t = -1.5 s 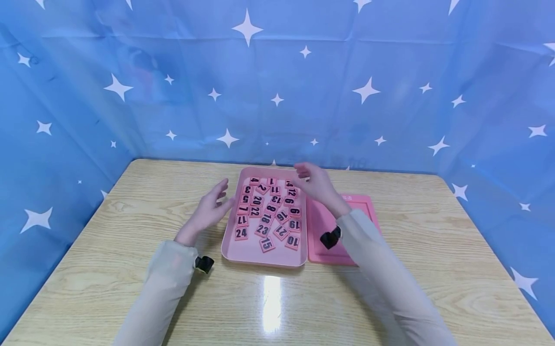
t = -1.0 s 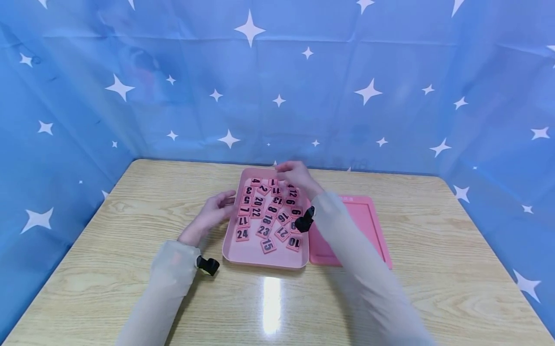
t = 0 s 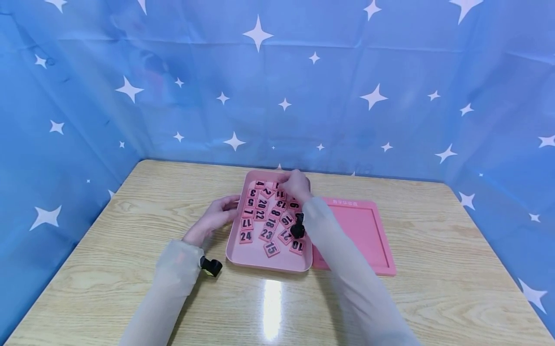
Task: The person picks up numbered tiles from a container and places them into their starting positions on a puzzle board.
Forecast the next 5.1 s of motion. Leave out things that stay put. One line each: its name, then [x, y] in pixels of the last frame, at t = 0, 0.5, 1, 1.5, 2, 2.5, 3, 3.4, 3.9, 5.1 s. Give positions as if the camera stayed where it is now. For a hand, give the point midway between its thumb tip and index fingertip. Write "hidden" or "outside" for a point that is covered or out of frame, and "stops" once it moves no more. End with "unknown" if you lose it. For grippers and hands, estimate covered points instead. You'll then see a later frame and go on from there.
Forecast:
pink number 1 tile: [277, 185] [277, 186] [277, 187] [278, 188] [280, 183] [286, 180] [311, 185] [327, 197] [328, 214] [329, 217]
right hand: [284, 183] [283, 187] [284, 191] [283, 190] [281, 187] [292, 180] [318, 187] [335, 199] [335, 216] [339, 222]

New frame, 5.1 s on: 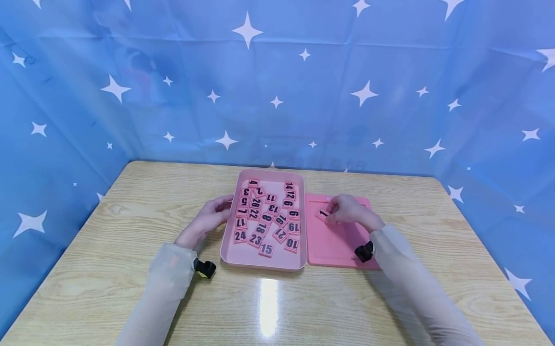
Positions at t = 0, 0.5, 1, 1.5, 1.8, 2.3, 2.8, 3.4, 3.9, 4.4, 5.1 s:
pink number 1 tile: [323, 214] [317, 211] [315, 206] stops
pink number 2 tile: [258, 190] [258, 190] [258, 190] [258, 190] [258, 190] [258, 190] [258, 190] [258, 190] [259, 191] [260, 189] [289, 182]
right hand: [333, 218] [331, 217] [329, 214] [328, 214] [329, 213] [302, 185] [270, 181] [268, 187] [266, 192] [265, 192] [297, 183]

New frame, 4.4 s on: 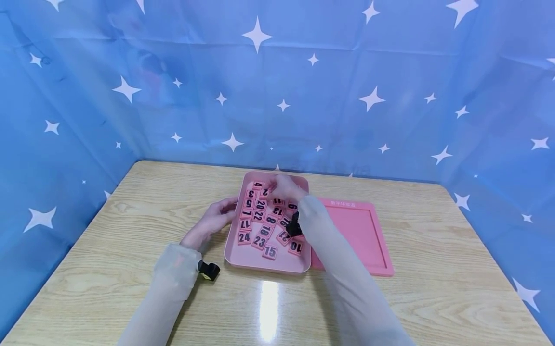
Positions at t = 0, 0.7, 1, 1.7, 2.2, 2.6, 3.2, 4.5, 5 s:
pink number 2 tile: [265, 191] [295, 185] [312, 192] [333, 217] [337, 220] [335, 217] [335, 216] [331, 209] [331, 209]
right hand: [270, 195] [303, 186] [319, 193] [343, 219] [343, 222] [343, 220] [347, 223] [342, 207] [318, 190]

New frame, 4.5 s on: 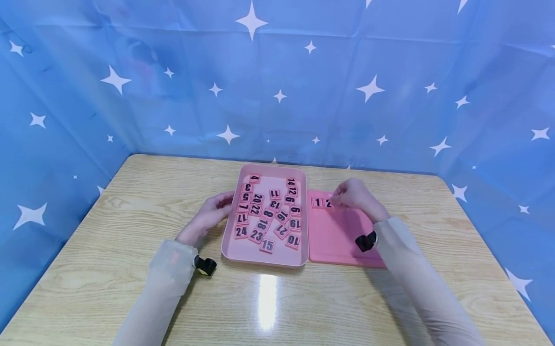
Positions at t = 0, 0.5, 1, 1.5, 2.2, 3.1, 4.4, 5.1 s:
pink number 3 tile: [247, 187] [247, 187] [247, 187] [247, 187] [247, 187] [248, 189] [327, 193] [347, 211]
right hand: [339, 201] [316, 184] [286, 180] [260, 181] [257, 186] [253, 190] [336, 195] [356, 213]

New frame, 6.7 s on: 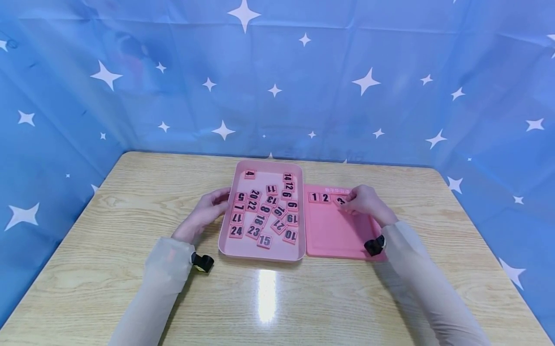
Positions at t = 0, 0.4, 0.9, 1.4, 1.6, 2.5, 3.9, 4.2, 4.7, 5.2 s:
pink number 4 tile: [249, 174] [249, 174] [249, 174] [249, 174] [249, 174] [246, 176] [274, 171] [302, 183] [333, 207] [342, 217]
right hand: [350, 207] [349, 205] [346, 195] [292, 167] [271, 166] [256, 175] [282, 174] [310, 185] [342, 209] [353, 219]

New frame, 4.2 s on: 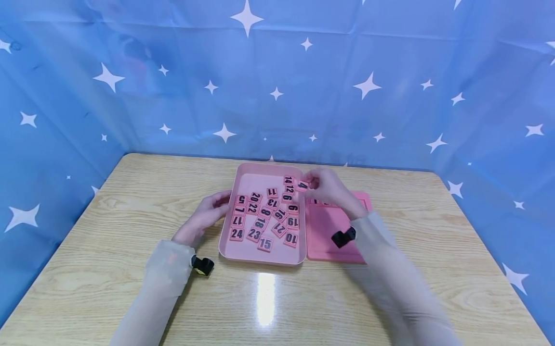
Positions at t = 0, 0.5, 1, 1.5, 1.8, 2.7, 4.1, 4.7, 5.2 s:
pink number 4 tile: [303, 185] [333, 210] [343, 221] [345, 220] [345, 217] [346, 216] [349, 216] [349, 206] [348, 201]
right hand: [311, 188] [343, 213] [353, 223] [350, 221] [353, 219] [352, 218] [356, 221] [361, 207] [360, 206]

